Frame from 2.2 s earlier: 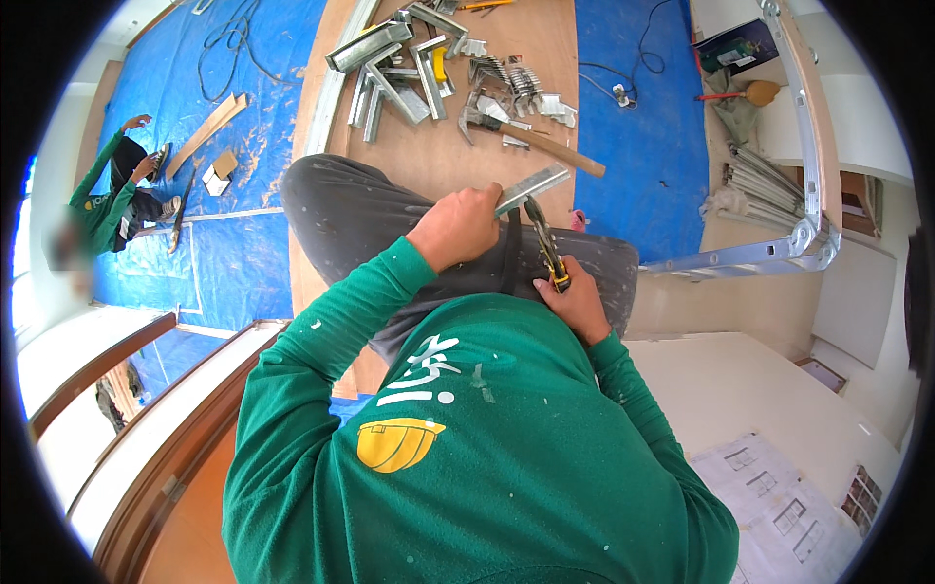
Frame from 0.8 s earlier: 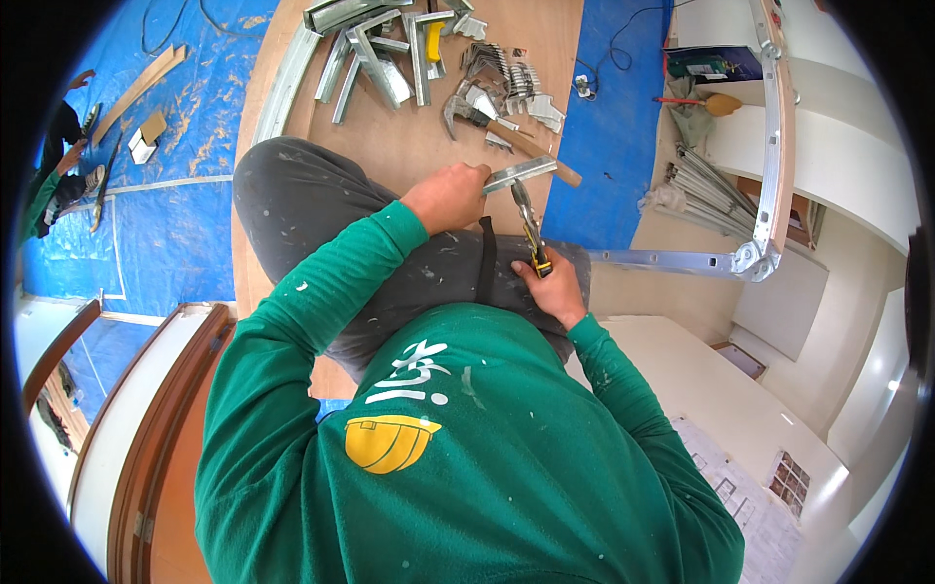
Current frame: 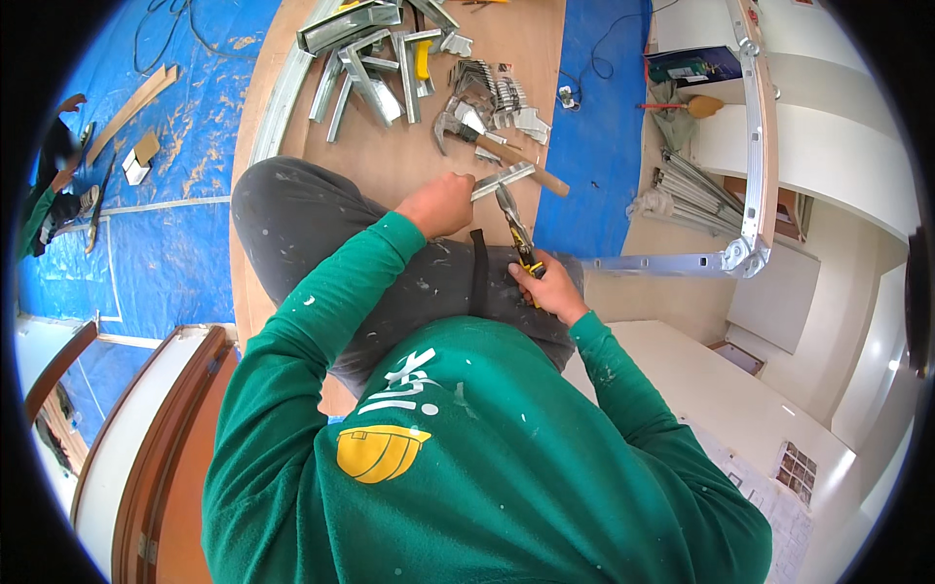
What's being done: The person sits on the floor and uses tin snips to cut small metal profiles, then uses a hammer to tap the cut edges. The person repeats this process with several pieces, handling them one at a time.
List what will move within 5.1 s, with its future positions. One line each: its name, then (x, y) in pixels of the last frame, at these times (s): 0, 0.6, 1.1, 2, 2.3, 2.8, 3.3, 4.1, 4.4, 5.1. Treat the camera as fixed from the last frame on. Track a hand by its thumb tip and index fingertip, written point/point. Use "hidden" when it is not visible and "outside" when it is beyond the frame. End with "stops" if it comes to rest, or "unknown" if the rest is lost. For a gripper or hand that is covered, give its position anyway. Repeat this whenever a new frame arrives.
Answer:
left hand: (465, 202)/(461, 197) (456, 204)/(454, 201) (476, 201)/(466, 191) (505, 291)/(488, 282) (495, 289)/(479, 279) (493, 285)/(473, 278) (498, 279)/(482, 269) (485, 302)/(471, 283) (490, 304)/(489, 284) unknown
right hand: (508, 269)/(520, 276) (496, 269)/(514, 270) (502, 265)/(516, 260) (504, 248)/(513, 252) (504, 248)/(514, 254) (502, 250)/(514, 253) (502, 246)/(513, 250) (502, 249)/(514, 249) (505, 251)/(516, 254) (509, 254)/(519, 254)

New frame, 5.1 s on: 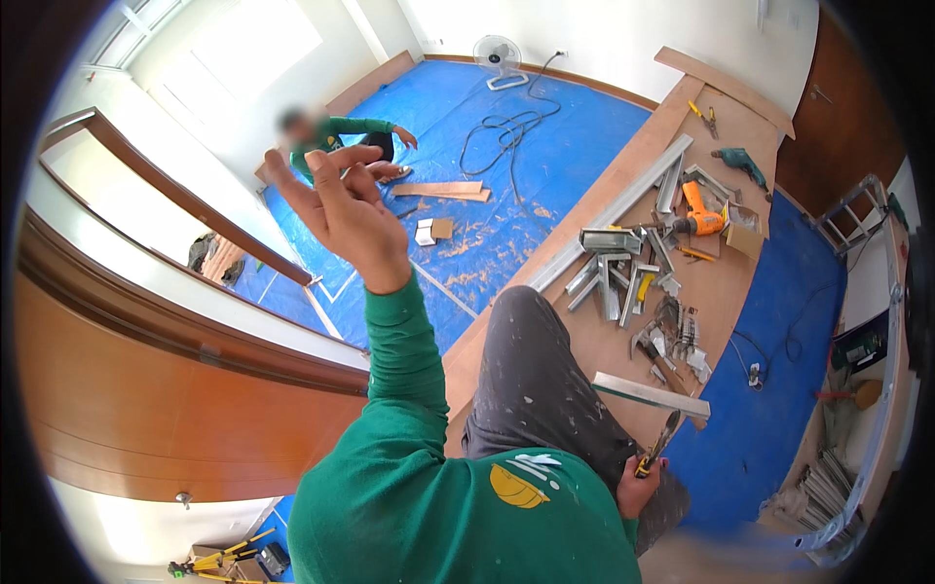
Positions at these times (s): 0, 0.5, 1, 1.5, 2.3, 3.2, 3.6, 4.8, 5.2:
yellow and black tin snips: (653, 453) (655, 449) (656, 449) (654, 448) (654, 447) (642, 440) (634, 441) (630, 445) (621, 444)
short silver metal profile: (652, 396) (651, 394) (652, 392) (651, 393) (652, 394) (642, 393) (632, 391) (623, 395) (609, 392)
left hand: (337, 156)/(286, 146) (390, 152)/(308, 148) (394, 147)/(292, 150) (398, 148)/(328, 135) (637, 391)/(658, 348) (629, 405)/(633, 389) (616, 411)/(612, 390) (602, 413)/(595, 404) (596, 406)/(586, 397)
right hand: (635, 456)/(642, 461) (636, 457)/(642, 460) (635, 456)/(639, 459) (636, 457)/(641, 460) (636, 458)/(641, 460) (628, 463)/(635, 454) (624, 460)/(633, 449) (614, 464)/(626, 455) (605, 467)/(619, 455)

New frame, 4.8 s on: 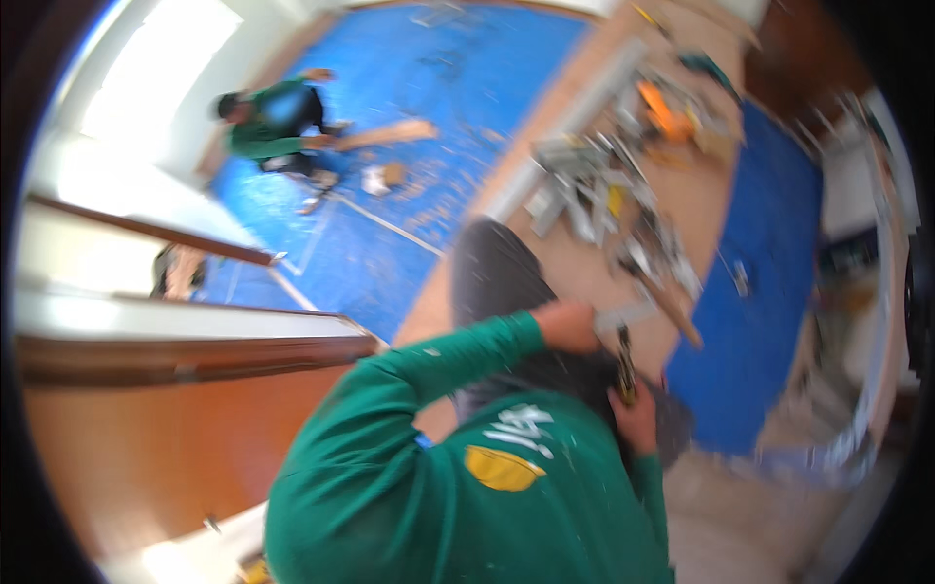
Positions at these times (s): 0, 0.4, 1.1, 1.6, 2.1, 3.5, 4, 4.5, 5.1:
yellow and black tin snips: (625, 371) (615, 372) (621, 379) (620, 385) (630, 375) (645, 334) (648, 336) (650, 348) (651, 352)
short silver metal profile: (608, 320) (592, 318) (597, 329) (602, 335) (615, 320) (621, 291) (623, 293) (623, 296) (624, 305)
left hand: (588, 343)/(579, 333) (581, 337)/(568, 328) (584, 344)/(570, 335) (589, 348)/(577, 341) (604, 334)/(591, 326) (655, 344)/(653, 358) (659, 344)/(656, 361) (660, 375)/(658, 381) (664, 381)/(655, 378)
right hand: (611, 394)/(623, 382) (603, 399)/(616, 383) (605, 410)/(621, 402) (599, 409)/(618, 408) (606, 396)/(623, 392) (628, 364)/(641, 368) (629, 369)/(636, 378) (636, 381)/(642, 383) (635, 386)/(642, 394)

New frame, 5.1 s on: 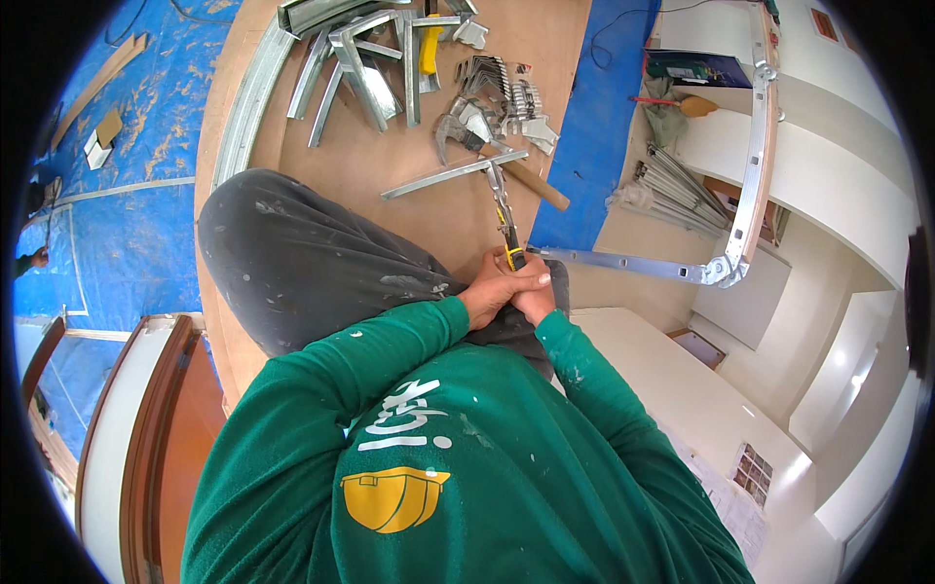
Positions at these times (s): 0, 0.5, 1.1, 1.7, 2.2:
yellow and black tin snips: (507, 226) (508, 232) (508, 228) (526, 199) (515, 201)
short silver metal profile: (456, 174) (458, 177) (455, 169) (500, 128) (487, 135)
left hand: (545, 276)/(520, 255) (544, 278)/(535, 271) (545, 273)/(534, 269) (512, 245)/(492, 224) (192, 227)/(187, 216)
right hand: (499, 268)/(507, 270) (498, 269)/(506, 275) (497, 257)/(506, 266) (506, 215)/(505, 227) (499, 219)/(498, 225)

